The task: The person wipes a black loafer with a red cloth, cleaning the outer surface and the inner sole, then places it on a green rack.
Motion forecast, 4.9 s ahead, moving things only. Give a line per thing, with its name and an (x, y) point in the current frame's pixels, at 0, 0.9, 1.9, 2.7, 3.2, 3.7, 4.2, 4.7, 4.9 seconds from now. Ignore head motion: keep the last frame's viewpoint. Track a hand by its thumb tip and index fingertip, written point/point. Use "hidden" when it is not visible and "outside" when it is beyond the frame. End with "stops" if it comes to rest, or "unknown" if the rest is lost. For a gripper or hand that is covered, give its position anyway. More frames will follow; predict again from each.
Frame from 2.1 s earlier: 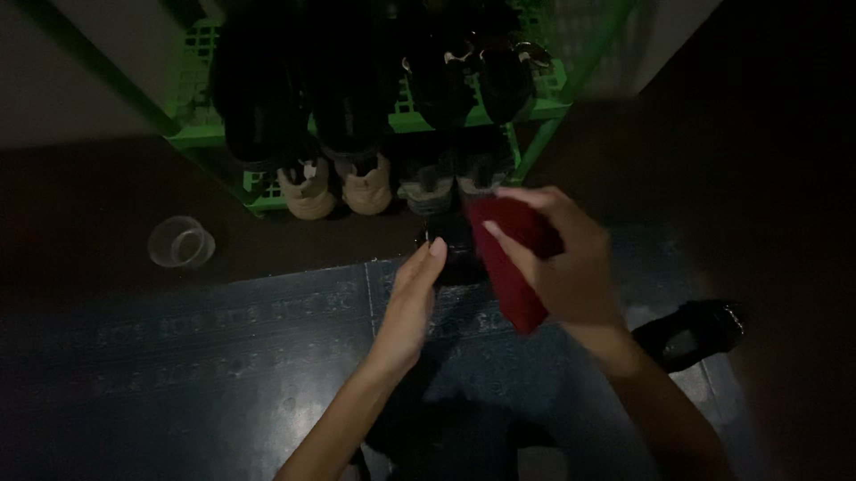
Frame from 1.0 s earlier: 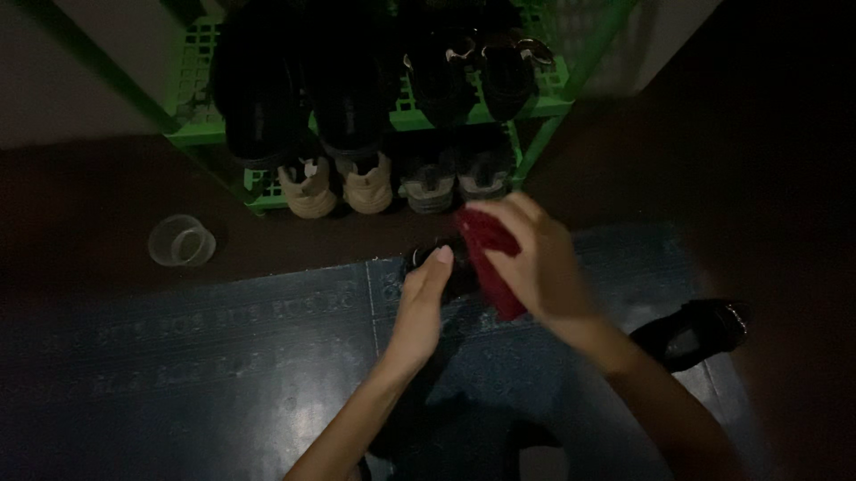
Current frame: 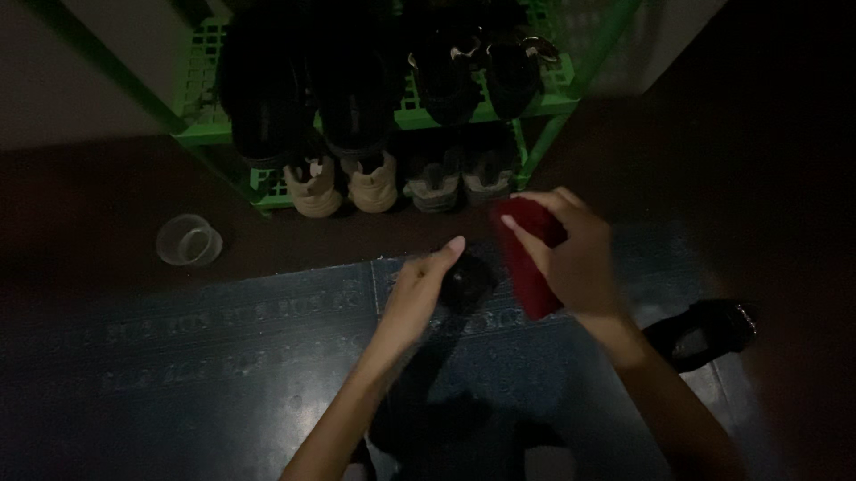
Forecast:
black loafer with metal buckle: (467, 281) (454, 279) (434, 294) (440, 306) (423, 297) (424, 298) (429, 289) (456, 289) (453, 288)
red cloth: (527, 254) (519, 265) (481, 285) (437, 308) (460, 290) (464, 288) (419, 327) (462, 351) (463, 368)
left hand: (453, 240)/(467, 253) (406, 232)/(431, 266) (377, 224)/(404, 261) (395, 234)/(395, 283) (372, 236)/(380, 290) (371, 235)/(377, 289) (408, 239)/(408, 280) (403, 234)/(389, 282) (403, 235)/(391, 280)
right hand: (512, 222)/(518, 194) (500, 243)/(510, 217) (465, 283)/(453, 271) (429, 297)/(419, 294) (450, 289)/(436, 275) (454, 284)/(444, 277) (425, 317)/(407, 322) (449, 343)/(458, 330) (445, 365)/(455, 349)

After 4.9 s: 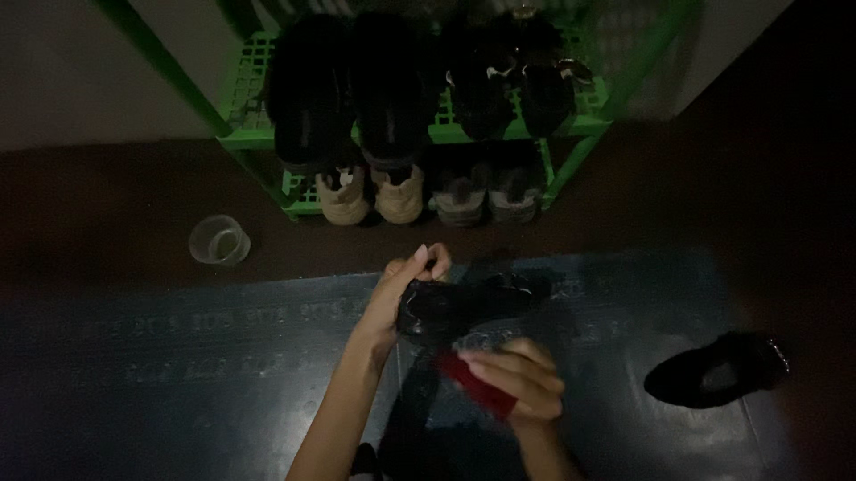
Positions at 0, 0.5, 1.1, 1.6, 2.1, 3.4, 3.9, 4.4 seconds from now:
black loafer with metal buckle: (471, 302) (446, 312) (436, 289) (430, 277) (433, 274) (428, 260) (427, 267) (432, 273)
red cloth: (477, 383) (459, 316) (444, 304) (468, 292) (458, 306) (478, 297) (507, 267) (480, 292)
left hand: (424, 248)/(410, 291) (416, 244)/(401, 290) (411, 225)/(423, 259) (383, 216)/(412, 233) (374, 218)/(399, 243) (362, 279)/(342, 295) (372, 288)/(352, 304) (384, 294)/(369, 316)
right hand: (459, 379)/(471, 364) (466, 295)/(444, 300) (446, 294)/(421, 293) (467, 294)/(439, 284) (452, 299)/(429, 302) (484, 300)/(461, 257) (500, 255)/(498, 219) (482, 286)/(463, 246)

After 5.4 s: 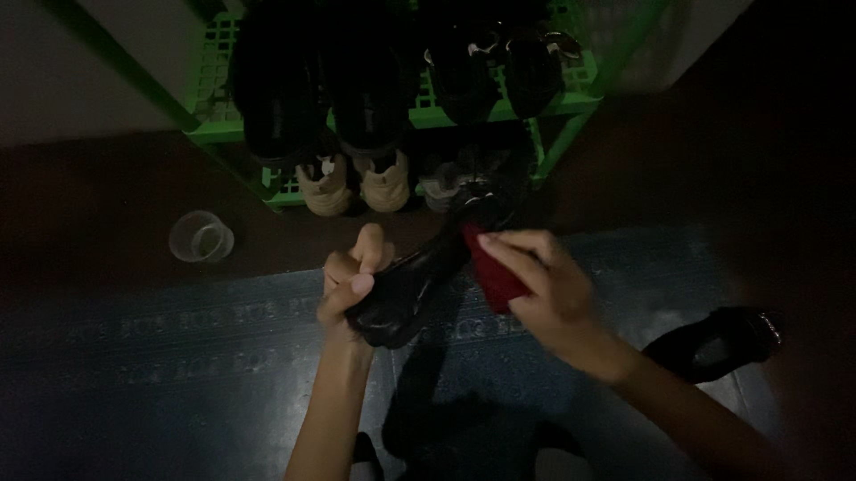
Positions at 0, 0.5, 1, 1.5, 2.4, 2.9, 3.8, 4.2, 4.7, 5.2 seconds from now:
black loafer with metal buckle: (431, 265) (439, 266) (455, 253) (476, 279) (455, 260) (439, 245) (449, 250) (431, 239) (432, 237) (424, 233)
red cloth: (496, 270) (542, 253) (507, 311) (528, 306) (510, 311) (469, 281) (449, 269) (436, 259) (434, 257) (430, 282)
left hand: (366, 279)/(345, 297) (392, 295)/(375, 318) (506, 354)/(467, 351) (510, 345)/(486, 337) (400, 214)/(481, 216) (370, 232)/(426, 207) (399, 236)/(451, 221) (375, 225)/(427, 208) (375, 218)/(429, 202) (363, 206)/(431, 189)
right hand: (498, 277)/(485, 241) (535, 216)/(540, 218) (489, 283)/(476, 275) (528, 277)/(518, 269) (491, 285)/(493, 269) (470, 262)/(475, 219) (471, 269)/(450, 224) (424, 274)/(432, 225) (443, 264)/(423, 223) (461, 317)/(420, 284)

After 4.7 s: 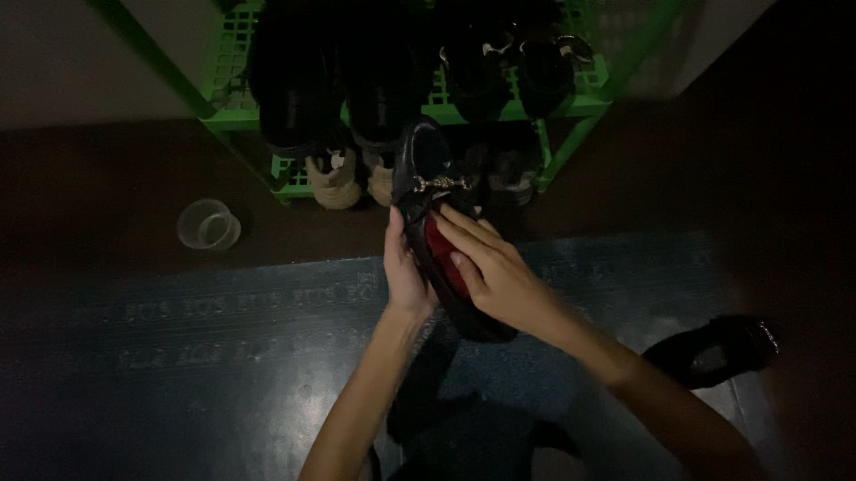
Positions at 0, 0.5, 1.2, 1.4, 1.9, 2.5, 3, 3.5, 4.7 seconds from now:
black loafer with metal buckle: (444, 230) (436, 225) (445, 229) (451, 236) (448, 232) (447, 221) (422, 210) (432, 217) (439, 209)
red cloth: (445, 250) (440, 274) (445, 248) (452, 233) (457, 282) (453, 226) (450, 269) (451, 293) (471, 260)
left hand: (388, 208)/(442, 195) (377, 195)/(445, 182) (384, 203)/(454, 192) (392, 205)/(445, 199) (390, 201)/(463, 191) (384, 206)/(436, 187) (356, 190)/(414, 182) (363, 187)/(428, 186) (378, 178)/(426, 179)
right hand: (454, 257)/(436, 215) (470, 310)/(431, 276) (469, 273)/(436, 240) (464, 255)/(439, 224) (475, 314)/(441, 286) (469, 248)/(452, 212) (479, 285)/(454, 255) (467, 326)/(438, 311) (480, 278)/(453, 257)

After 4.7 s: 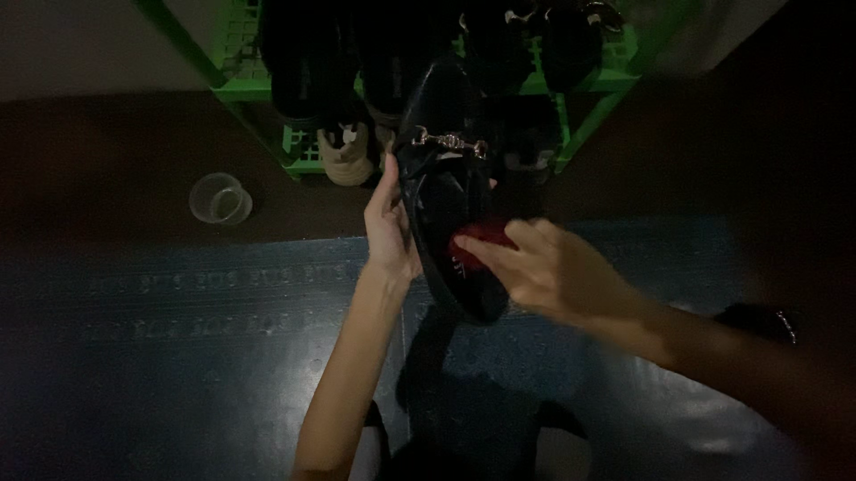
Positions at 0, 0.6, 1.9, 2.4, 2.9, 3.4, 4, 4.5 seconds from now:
black loafer with metal buckle: (449, 190) (453, 201) (452, 204) (451, 212) (451, 212) (465, 202) (485, 190) (510, 96)
red cloth: (481, 242) (476, 273) (499, 241) (523, 246) (533, 253) (544, 250) (561, 240) (593, 166)
left hand: (386, 156)/(437, 158) (396, 167)/(438, 168) (392, 166)/(441, 162) (389, 174)/(438, 168) (367, 173)/(467, 161) (393, 155)/(460, 152) (412, 148)/(447, 148) (494, 216)/(436, 110)
right hand: (490, 261)/(463, 239) (487, 294)/(463, 281) (516, 265)/(503, 248) (516, 278)/(543, 218) (505, 283)/(539, 226) (510, 280)/(561, 218) (527, 264)/(556, 209) (547, 194)/(575, 133)

